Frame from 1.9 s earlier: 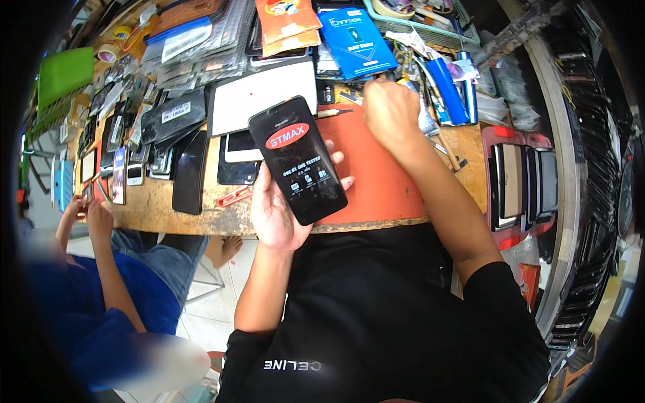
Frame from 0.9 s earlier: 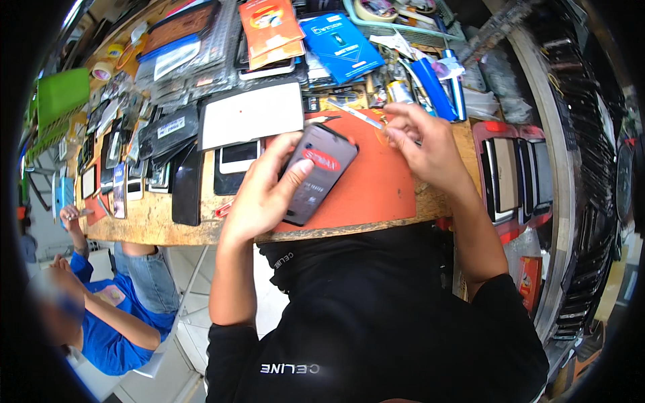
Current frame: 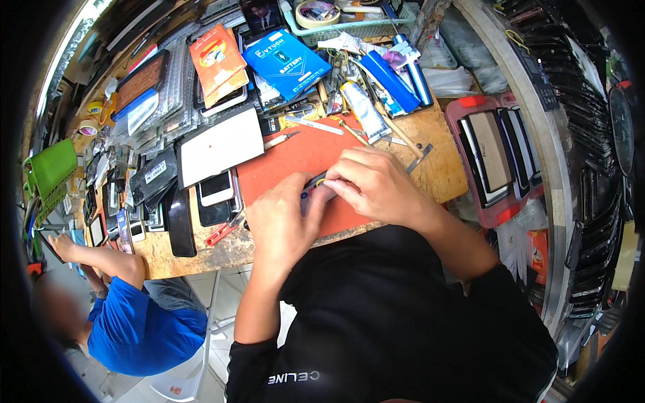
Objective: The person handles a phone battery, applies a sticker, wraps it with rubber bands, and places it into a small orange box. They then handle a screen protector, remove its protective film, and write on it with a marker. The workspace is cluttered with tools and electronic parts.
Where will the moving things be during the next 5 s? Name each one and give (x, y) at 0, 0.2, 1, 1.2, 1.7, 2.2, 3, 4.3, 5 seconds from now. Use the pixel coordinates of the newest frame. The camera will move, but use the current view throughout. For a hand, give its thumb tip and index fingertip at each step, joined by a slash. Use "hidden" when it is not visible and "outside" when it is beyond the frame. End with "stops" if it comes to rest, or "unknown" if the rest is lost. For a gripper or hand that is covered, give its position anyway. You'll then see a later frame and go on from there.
black smartphone with STMAX screen film: (313, 185) (315, 191) (305, 223) (317, 235) (299, 191) (297, 187) (247, 168) (293, 199) (297, 186)
yellow rubber band: (319, 182) (325, 186) (315, 199) (334, 232) (322, 178) (321, 169) (240, 125) hidden hidden
yellow rubber band: hidden hidden hidden hidden hidden (291, 198) (264, 179) (293, 198) hidden
left hand: (321, 192)/(308, 184) (324, 196)/(315, 192) (308, 201)/(313, 195) (324, 223)/(319, 212) (288, 199)/(280, 191) (289, 204)/(282, 193) (236, 175)/(233, 162) (291, 210)/(254, 180) (298, 187)/(293, 172)
right hand: (335, 185)/(339, 180) (333, 180)/(333, 186) (335, 207)/(311, 178) (332, 148)/(334, 144) (323, 106)/(323, 100) (302, 203)/(306, 199) (303, 175)/(268, 132) (313, 199)/(316, 186) (341, 43)/(342, 41)

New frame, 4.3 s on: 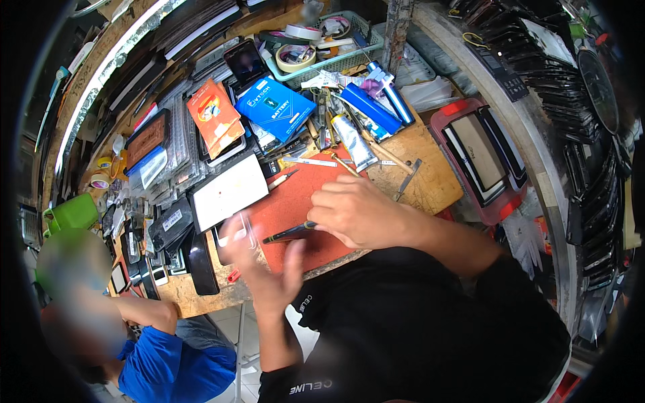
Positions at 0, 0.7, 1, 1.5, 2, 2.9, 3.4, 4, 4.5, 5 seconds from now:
black smartphone with STMAX screen film: (300, 231) (303, 218) (304, 218) (312, 221) (307, 217) (308, 222) (267, 224) (301, 228) (296, 220) (287, 220)
yellow rubber band: hidden hidden hidden hidden hidden hidden (271, 259) hidden hidden (264, 226)
yellow rubber band: (300, 230) hidden hidden hidden hidden hidden (269, 230) (298, 241) (299, 218) (297, 216)
yellow rubber band: hidden hidden hidden hidden hidden (313, 218) (276, 202) (310, 219) (317, 201) (313, 208)
left hand: (300, 240)/(262, 218) (304, 220)/(297, 206) (304, 218)/(298, 208) (312, 230)/(306, 222) (299, 213)/(297, 208) (297, 229)/(290, 223) (253, 203)/(243, 200) (291, 216)/(288, 211) (291, 238)/(270, 216) (278, 228)/(251, 207)
right hand: (318, 228)/(319, 217) (321, 82)/(322, 79) (331, 54)/(328, 52) (349, 111)/(350, 113) (348, 109)/(349, 103) (306, 206)/(306, 201) (313, 215)/(289, 191) (325, 234)/(308, 209) (319, 140)/(323, 138) (314, 178)/(312, 182)

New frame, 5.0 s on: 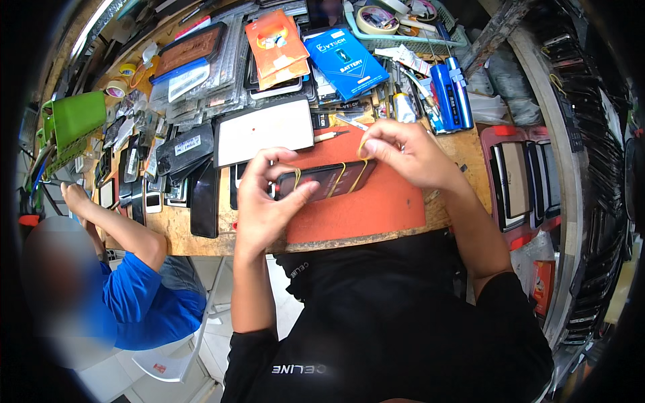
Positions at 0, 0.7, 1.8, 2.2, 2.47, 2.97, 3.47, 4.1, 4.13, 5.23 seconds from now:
black smartphone with STMAX screen film: (324, 180) (332, 200) (304, 172) (312, 181) (349, 225) (330, 155) (337, 159) (340, 208) (340, 210) (349, 220)
silver glue tube with yellow end: (404, 109) (404, 109) (404, 109) (404, 109) (404, 109) (404, 109) (408, 115) (411, 121) (415, 116) (409, 84)
yellow rubber band: (297, 179) hidden (304, 133) (310, 136) (375, 218) (326, 136) (331, 140) hidden hidden hidden
yellow rubber band: (338, 179) hidden (306, 187) (312, 193) (335, 238) (336, 168) (340, 171) hidden hidden hidden
yellow rubber band: (358, 176) (353, 196) (305, 213) (310, 219) (318, 243) (341, 185) (346, 186) hidden hidden hidden
yellow rubber band: (363, 147) (360, 208) (347, 173) (327, 149) (357, 216) (329, 149) (335, 152) hidden hidden hidden
left hand: (312, 186)/(290, 155) (335, 221)/(322, 178) (288, 146)/(295, 146) (307, 149)/(313, 141) (342, 213)/(339, 194) (302, 147)/(317, 145) (304, 146)/(303, 124) (343, 209)/(330, 199) (343, 213)/(329, 202) (362, 223)/(349, 213)
right hand: (368, 146)/(364, 149) (371, 209)/(370, 203) (381, 178)/(361, 133) (368, 174)/(346, 139) (367, 189)/(358, 177) (353, 143)/(347, 118) (356, 142)/(346, 123) (403, 115)/(408, 89) (408, 113)/(412, 92) (351, 123)/(356, 120)

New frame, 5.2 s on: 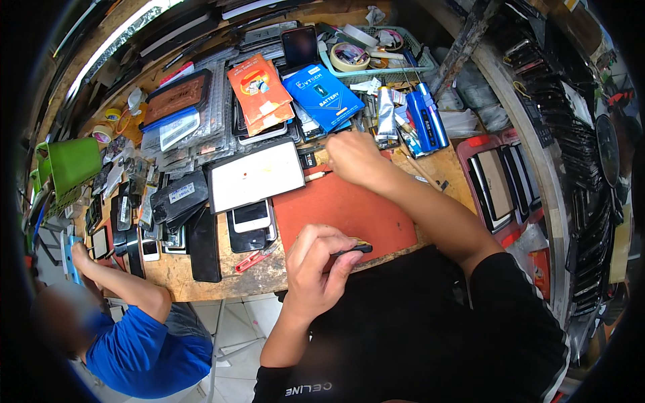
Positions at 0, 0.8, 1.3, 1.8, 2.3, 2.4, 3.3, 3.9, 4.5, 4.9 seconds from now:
black smartphone with STMAX screen film: (349, 249) (333, 202) (330, 208) (299, 231) (295, 227) (304, 228) (316, 233) (320, 240) (316, 227) (319, 226)
silver glue tube with yellow end: (386, 115) (386, 115) (386, 115) (386, 115) (386, 115) (386, 115) (387, 58) (405, 143) stops
yellow rubber band: hidden (340, 182) (344, 206) (314, 229) (301, 229) (310, 232) hidden hidden hidden hidden
left hand: (361, 250)/(348, 243) (342, 189)/(331, 188) (338, 195)/(322, 181) (271, 222)/(260, 217) (262, 219)/(253, 214) (277, 215)/(266, 210) (311, 227)/(301, 230) (329, 236)/(317, 239) (305, 213)/(295, 218) (306, 210)/(302, 211)
right hand: (334, 158)/(339, 154) (347, 187)/(357, 186) (358, 220)/(364, 213) (345, 222)/(347, 224) (346, 233)/(339, 213) (341, 247)/(329, 218) (379, 57)/(386, 49) (389, 131)/(389, 127) (371, 117)/(366, 112) (365, 115)/(363, 113)

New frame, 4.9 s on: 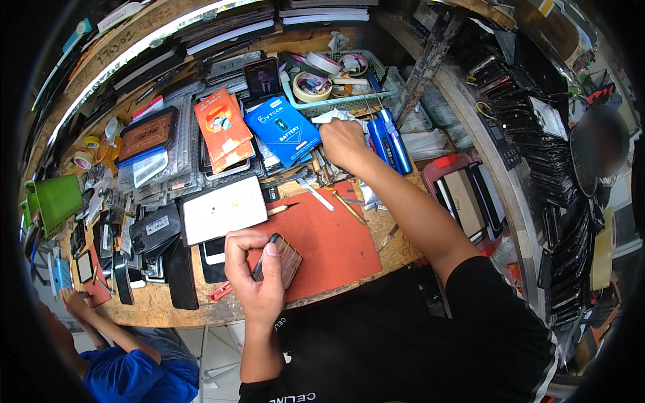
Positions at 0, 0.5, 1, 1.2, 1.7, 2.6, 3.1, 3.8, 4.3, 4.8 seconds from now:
black smartphone with STMAX screen film: (280, 260) (302, 230) (304, 225) (305, 226) (305, 229) (269, 246) (270, 246) (231, 244) stops
yellow rubber band: hidden hidden hidden hidden hidden (238, 237) (236, 236) (196, 221) (196, 225) (195, 227)
yellow rubber band: hidden hidden hidden hidden hidden (276, 246) (287, 250) (237, 249) stops
yellow rubber band: hidden hidden hidden hidden hidden (298, 247) (317, 257) (262, 266) stops
yellow rubber band: hidden hidden hidden hidden hidden (250, 244) (253, 241) (213, 233) stops
yellow rubber band: hidden hidden (284, 213) (285, 221) (286, 219) (269, 256) (252, 256) (225, 256) stops
yellow rubber band: hidden (341, 138) (303, 206) (307, 207) (310, 212) (280, 243) (263, 241) (236, 238) stops
left hand: (268, 246)/(264, 246) (304, 229)/(290, 208) (311, 212)/(293, 199) (305, 209)/(291, 202) (312, 224)/(297, 202) (228, 242)/(228, 236) (221, 249)/(223, 229) (178, 249)/(202, 198) (177, 257)/(200, 204) (180, 259)/(200, 209)
right hand: (330, 142)/(329, 141) (341, 141)/(346, 133) (309, 203)/(306, 197) (314, 209)/(314, 200) (319, 211)/(323, 204) (321, 231)/(323, 232) (316, 260)/(296, 241) (281, 269)/(268, 270) (286, 258)/(270, 254) (283, 263)/(273, 239)

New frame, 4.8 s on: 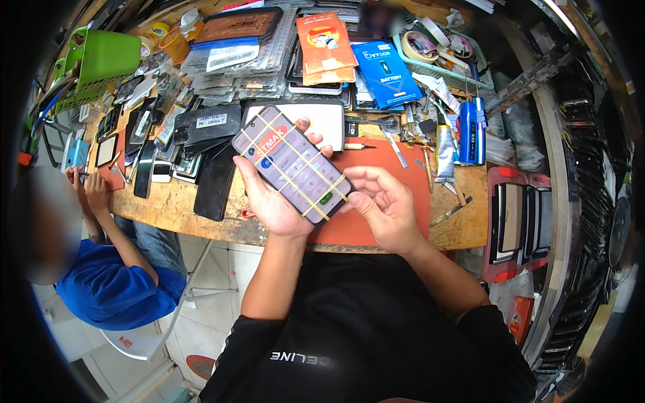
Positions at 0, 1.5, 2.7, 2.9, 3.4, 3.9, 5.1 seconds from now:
black smartphone with STMAX screen film: (293, 165) (310, 176) (315, 157) (315, 155) (319, 163) (336, 153) (151, 188)
yellow rubber band: (263, 130) (296, 147) hidden hidden hidden (303, 122) (138, 168)
yellow rubber band: (299, 173) (310, 171) hidden hidden hidden (337, 138) (152, 189)
yellow rubber band: (322, 196) (317, 191) hidden hidden hidden (363, 194) (169, 203)
yellow rubber band: (276, 146) (301, 154) hidden hidden hidden (313, 125) (142, 175)
yellow rubber band: (284, 175) (298, 184) hidden hidden hidden (323, 164) (144, 194)
yellow rubber band: (302, 157) (318, 170) hidden hidden hidden (344, 146) (155, 183)
left hand: (230, 160)/(277, 114) (267, 153)/(315, 135) (266, 139)/(312, 127) (266, 142)/(307, 127) (266, 141)/(293, 133) (328, 144)/(288, 97) (156, 204)/(155, 196)
right hand: (345, 200)/(343, 172) (340, 204)/(327, 197) (339, 170)/(356, 130) (345, 163)/(362, 124) (353, 177)/(379, 124) (368, 194)/(361, 186) (358, 206)/(345, 210)

